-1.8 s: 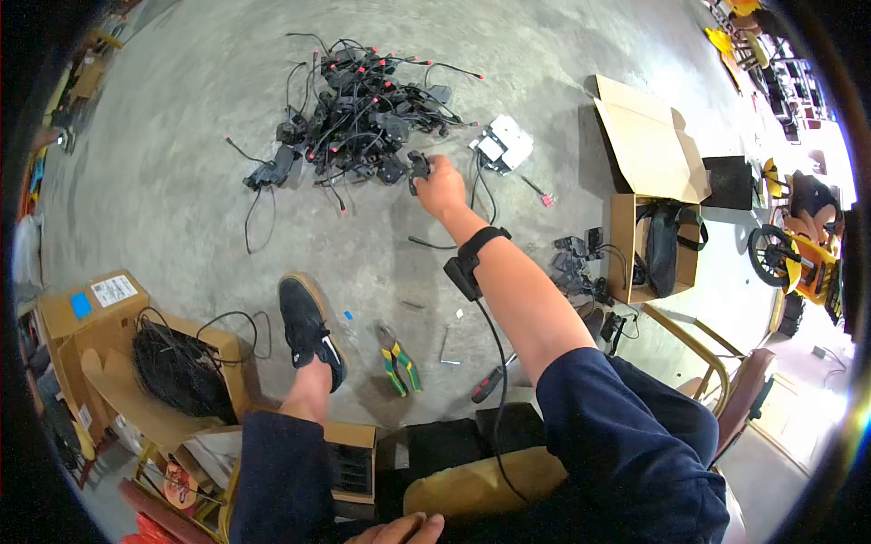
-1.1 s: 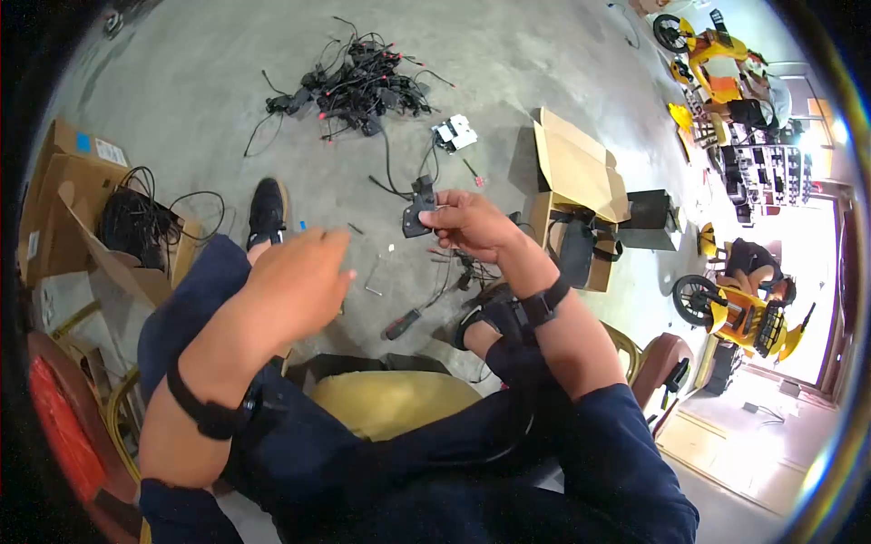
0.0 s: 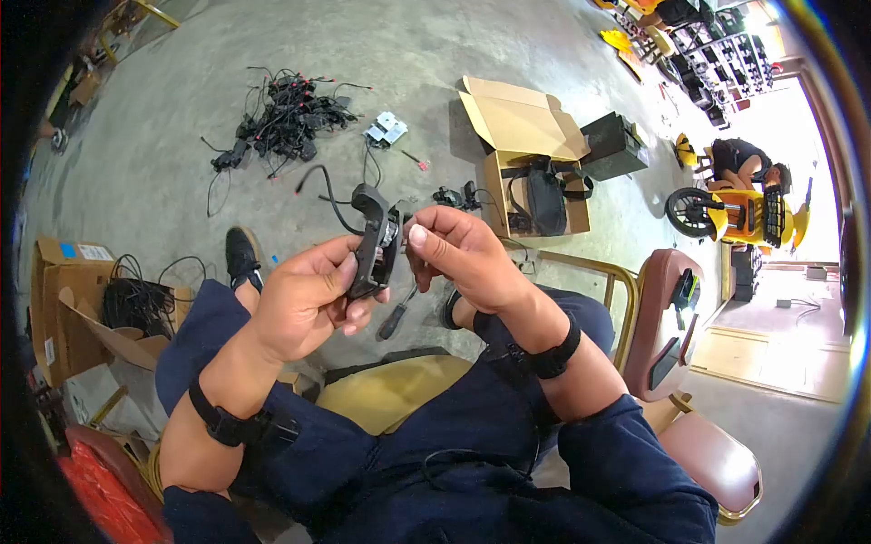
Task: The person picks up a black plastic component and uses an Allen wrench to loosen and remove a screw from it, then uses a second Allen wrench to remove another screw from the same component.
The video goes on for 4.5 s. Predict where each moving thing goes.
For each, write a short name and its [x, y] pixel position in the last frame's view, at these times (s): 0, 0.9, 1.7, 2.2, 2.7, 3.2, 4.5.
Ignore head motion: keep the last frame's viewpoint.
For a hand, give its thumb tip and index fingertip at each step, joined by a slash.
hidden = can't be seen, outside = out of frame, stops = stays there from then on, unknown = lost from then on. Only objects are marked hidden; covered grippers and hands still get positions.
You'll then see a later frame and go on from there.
black plastic component with cable: [376, 242] [386, 263] [384, 265] [387, 263] [388, 267] [388, 263] [275, 197]
left hand: [347, 252]/[386, 247] [374, 253]/[375, 245] [376, 247]/[371, 252] [373, 244]/[375, 241] [374, 249]/[370, 254] [376, 246]/[372, 248] [246, 200]/[238, 167]
right hand: [414, 230]/[398, 242] [418, 236]/[391, 246] [415, 235]/[391, 255] [419, 232]/[393, 249] [418, 238]/[389, 246] [422, 232]/[394, 239] [415, 216]/[409, 205]

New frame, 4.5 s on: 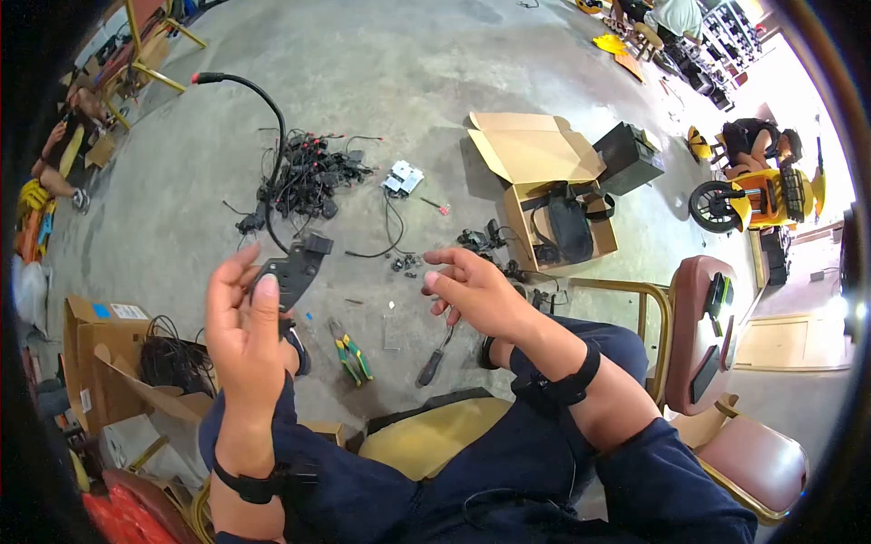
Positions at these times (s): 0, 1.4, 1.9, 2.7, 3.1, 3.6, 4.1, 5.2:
black plastic component with cable: [293, 276] [335, 325] [292, 399] outside hidden [313, 308] [370, 343] [373, 314]
silver Allen wrench: [384, 336] [404, 327] [459, 340] [524, 339] [488, 269] [517, 263] [431, 308] [402, 312]
left hand: [265, 282]/[254, 249] [343, 329]/[329, 295] [270, 368]/[293, 351] outside unknown
right hand: [432, 275]/[427, 262] [413, 328]/[419, 319] [482, 336]/[481, 327] [536, 293]/[531, 306] [487, 241]/[484, 260] [514, 264]/[505, 266] [455, 285]/[439, 330] [416, 312]/[423, 311]

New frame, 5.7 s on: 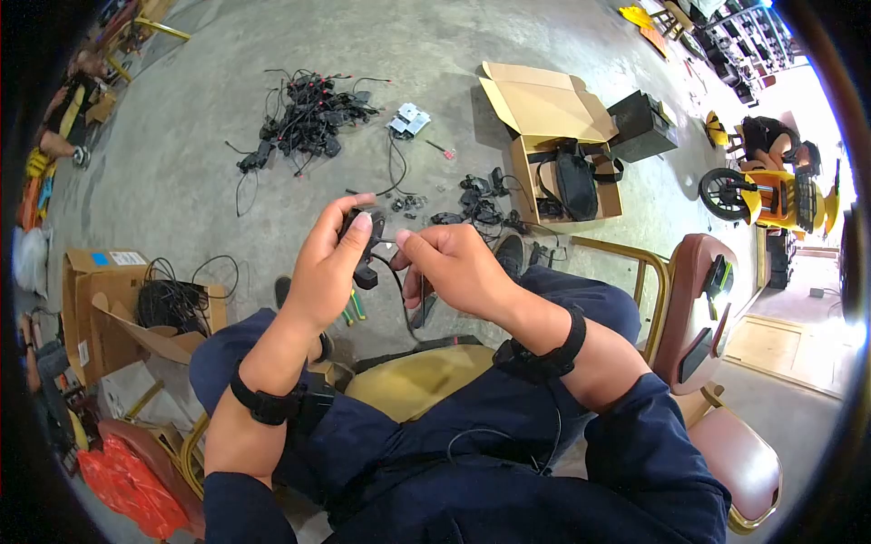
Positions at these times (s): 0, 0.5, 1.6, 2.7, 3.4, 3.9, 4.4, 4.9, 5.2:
black plastic component with cable: [367, 245] [356, 233] [366, 234] [350, 226] [360, 236] [374, 244] [381, 255] [369, 261] [369, 255]
silver Allen wrench: [388, 243] [418, 204] [453, 157] [415, 207] [398, 219] [404, 226] [409, 230] [392, 238] [409, 229]
left hand: [365, 214]/[374, 202] [338, 200]/[362, 190] [349, 210]/[376, 196] [331, 201]/[357, 187] [369, 215]/[371, 189] [372, 218]/[384, 204] [373, 222]/[388, 212] [356, 215]/[388, 226] [353, 208]/[390, 213]
right hand: [401, 235]/[400, 270] [429, 204]/[413, 235] [470, 178]/[443, 207] [441, 214]/[439, 207] [418, 215]/[398, 230] [420, 208]/[415, 228] [419, 221]/[423, 222] [406, 237]/[407, 223] [425, 232]/[420, 219]

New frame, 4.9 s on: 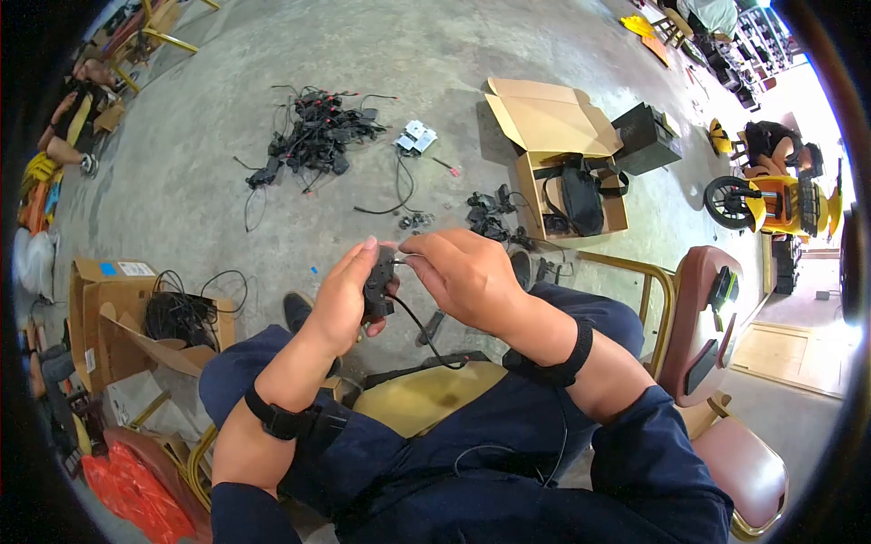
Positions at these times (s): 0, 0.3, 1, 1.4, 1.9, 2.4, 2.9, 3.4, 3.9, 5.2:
black plastic component with cable: [378, 283] [379, 278] [345, 254] [346, 255] [355, 258] [361, 262] [368, 265] [375, 268] [368, 259] [376, 277]
silver Allen wrench: [401, 262] [418, 253] [431, 214] [439, 208] [441, 253] [474, 255] [444, 250] [434, 248] [414, 246] [413, 261]
left hand: [366, 239]/[397, 249] [363, 233]/[398, 236] [321, 211]/[374, 219] [321, 211]/[371, 217] [333, 214]/[380, 221] [342, 217]/[386, 225] [352, 222]/[389, 229] [365, 229]/[388, 228] [365, 231]/[377, 217] [371, 233]/[402, 249]
right hand: [415, 261]/[416, 247] [433, 256]/[428, 242] [457, 218]/[438, 215] [471, 247]/[425, 190] [447, 261]/[430, 233] [443, 234]/[438, 235] [471, 205]/[440, 257] [457, 206]/[426, 241] [431, 235]/[406, 267] [434, 270]/[431, 258]

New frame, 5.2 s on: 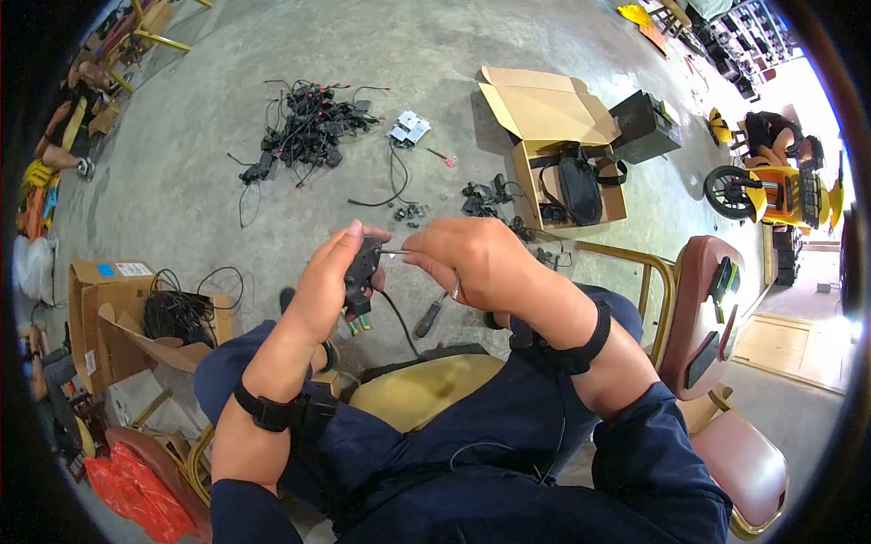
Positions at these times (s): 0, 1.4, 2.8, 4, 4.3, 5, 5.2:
black plastic component with cable: [362, 271] [352, 251] [357, 256] [343, 252] [343, 252] stops
silver Allen wrench: [399, 253] [390, 254] [388, 257] [379, 275] [377, 272] [376, 283] [378, 281]
left hand: [356, 225]/[389, 241] [344, 218]/[361, 207] [343, 220]/[366, 211] [314, 206]/[357, 202] [318, 209]/[356, 202] [335, 216]/[358, 208] [336, 215]/[358, 209]
right hand: [420, 262]/[417, 250] [408, 246]/[389, 268] [402, 264]/[405, 271] [395, 274]/[397, 288] [391, 277]/[396, 287] [389, 293]/[394, 289] [393, 296]/[397, 284]

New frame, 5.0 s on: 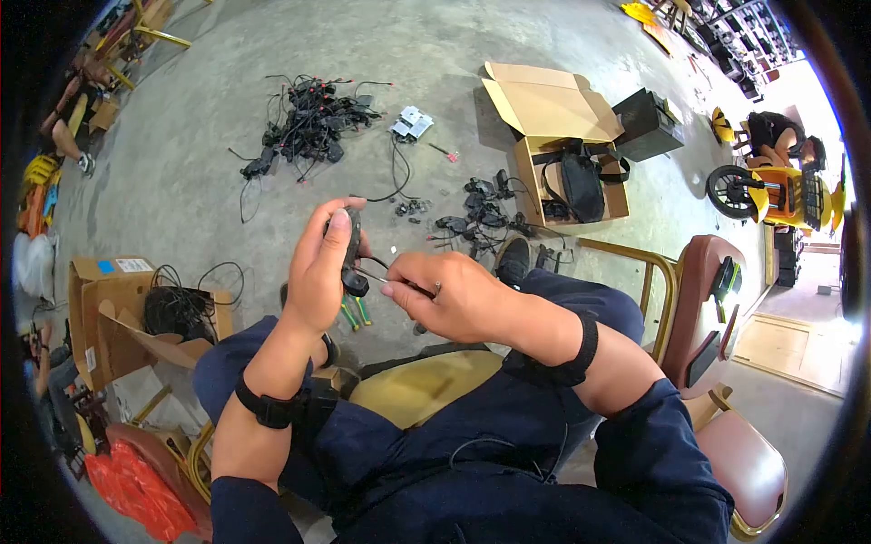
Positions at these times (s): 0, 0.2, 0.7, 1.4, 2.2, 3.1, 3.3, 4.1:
silver Allen wrench: [378, 279] [380, 278] [385, 278] [390, 237] [393, 232] [398, 232] [397, 232] [399, 247]
left hand: [337, 211]/[360, 203] [338, 210]/[361, 204] [349, 215]/[374, 225] [332, 206]/[369, 206] [340, 214]/[365, 196] [339, 214]/[367, 198] [346, 218]/[368, 199] [357, 211]/[386, 228]
right hand: [392, 290]/[396, 285] [395, 292]/[400, 280] [407, 293]/[413, 286] [408, 236]/[408, 258] [416, 225]/[398, 251] [422, 223]/[409, 250] [420, 224]/[407, 251] [422, 257]/[420, 244]

